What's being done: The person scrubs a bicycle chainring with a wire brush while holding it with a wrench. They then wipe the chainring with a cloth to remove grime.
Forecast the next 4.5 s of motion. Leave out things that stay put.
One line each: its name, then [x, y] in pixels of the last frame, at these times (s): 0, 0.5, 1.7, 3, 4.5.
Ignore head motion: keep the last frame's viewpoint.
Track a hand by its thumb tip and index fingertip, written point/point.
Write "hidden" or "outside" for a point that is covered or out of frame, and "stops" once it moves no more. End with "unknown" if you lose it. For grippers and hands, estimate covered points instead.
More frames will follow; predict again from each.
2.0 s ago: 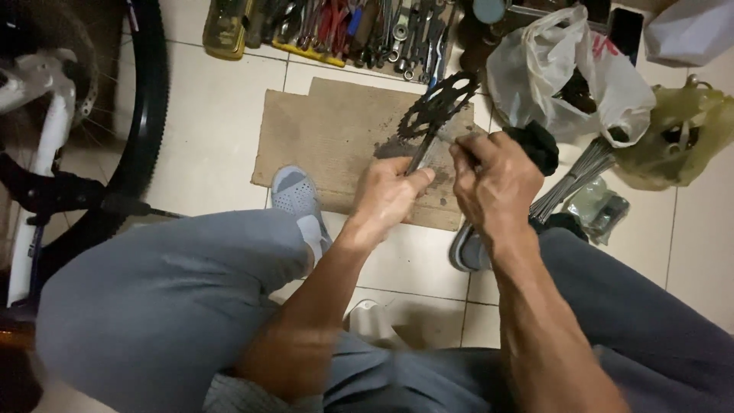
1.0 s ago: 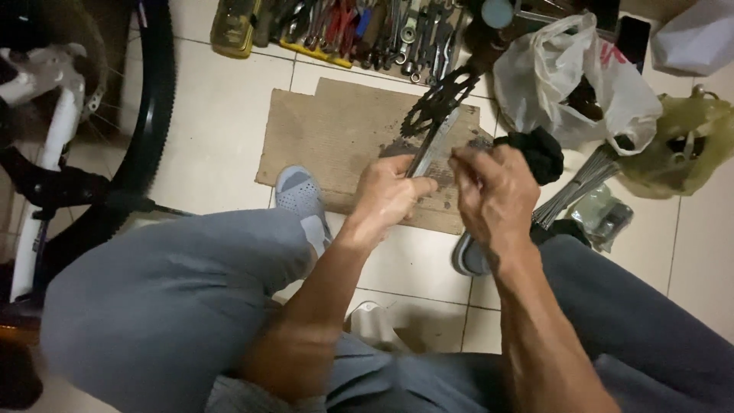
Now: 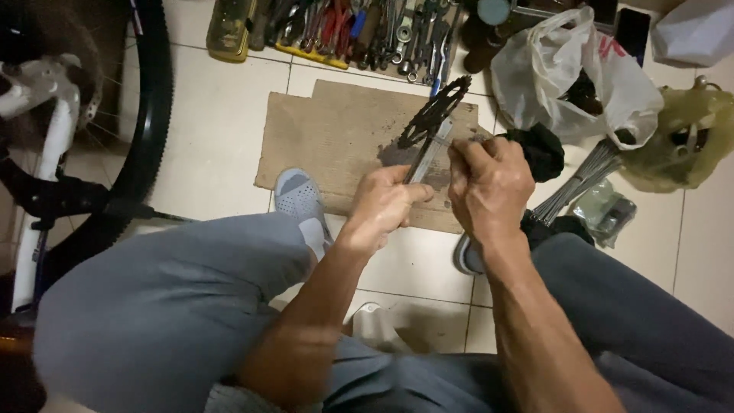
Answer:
black chainring with silver crank arm: [431, 131] [416, 137] [403, 138] [429, 126] [355, 160]
small thin metal brush tool: [452, 146] [439, 159] [449, 156] [439, 181] [407, 181]
left hand: [431, 190]/[423, 176] [423, 185]/[408, 174] [397, 165]/[405, 170] [410, 178]/[425, 181] [350, 167]/[344, 173]
right hand: [457, 151]/[456, 151] [442, 164]/[441, 162] [450, 160]/[449, 159] [404, 178]/[416, 178] [405, 187]/[406, 189]

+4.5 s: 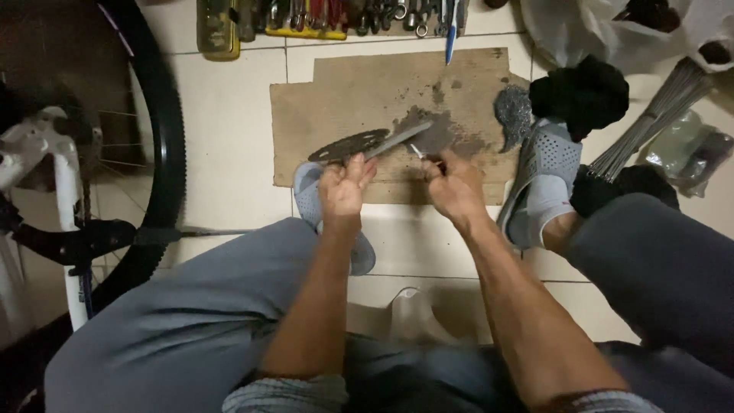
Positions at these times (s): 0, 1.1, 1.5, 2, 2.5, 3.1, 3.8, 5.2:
small thin metal brush tool: [425, 158] [415, 157] [388, 171] [403, 165] [411, 169] [390, 174] [396, 171] [385, 175]
left hand: [359, 155]/[357, 160] [366, 176]/[357, 177] [356, 167]/[356, 185] [363, 167]/[363, 179] [375, 176]/[366, 180] [359, 159]/[358, 178] [362, 160]/[363, 176] [364, 158]/[367, 176]
right hand: [424, 166]/[426, 167] [414, 163]/[418, 162] [387, 172]/[387, 172] [400, 168]/[400, 167] [407, 172]/[410, 173] [388, 173]/[391, 176] [396, 173]/[400, 177] [383, 175]/[386, 178]

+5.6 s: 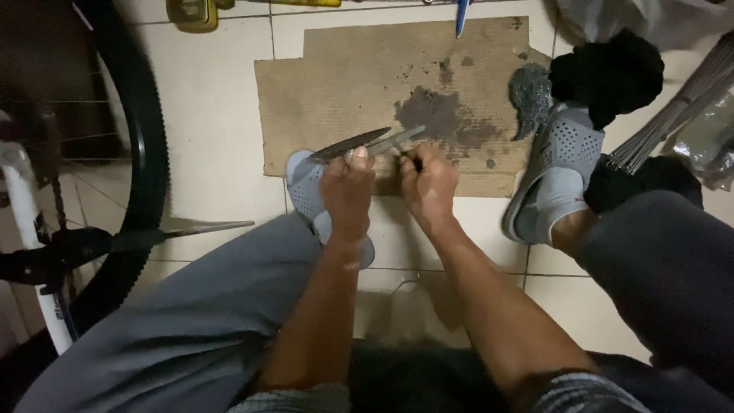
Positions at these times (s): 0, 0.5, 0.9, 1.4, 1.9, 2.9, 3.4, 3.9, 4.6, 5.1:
black chainring with silver crank arm: [364, 143] [365, 143] [366, 140] [368, 141] [364, 141] [368, 137] [363, 134] [387, 139] [389, 131] [393, 138]
small thin metal brush tool: [411, 157] [395, 165] [423, 146] [430, 142] [409, 151] [409, 158] [452, 135] [467, 173] [435, 192] [417, 172]
left hand: [361, 153]/[362, 170] [365, 154]/[358, 168] [368, 154]/[365, 163] [370, 156]/[367, 173] [362, 151]/[363, 160] [375, 146]/[370, 161] [356, 140]/[359, 149] [371, 130]/[376, 142] [419, 159]/[415, 170] [395, 170]/[394, 169]
right hand: [407, 161]/[410, 162] [391, 167]/[399, 170] [423, 154]/[425, 155] [428, 148]/[431, 148] [399, 154]/[403, 153] [403, 160]/[402, 153] [435, 136]/[453, 125] [451, 172]/[457, 181] [413, 192]/[423, 200] [417, 182]/[411, 177]

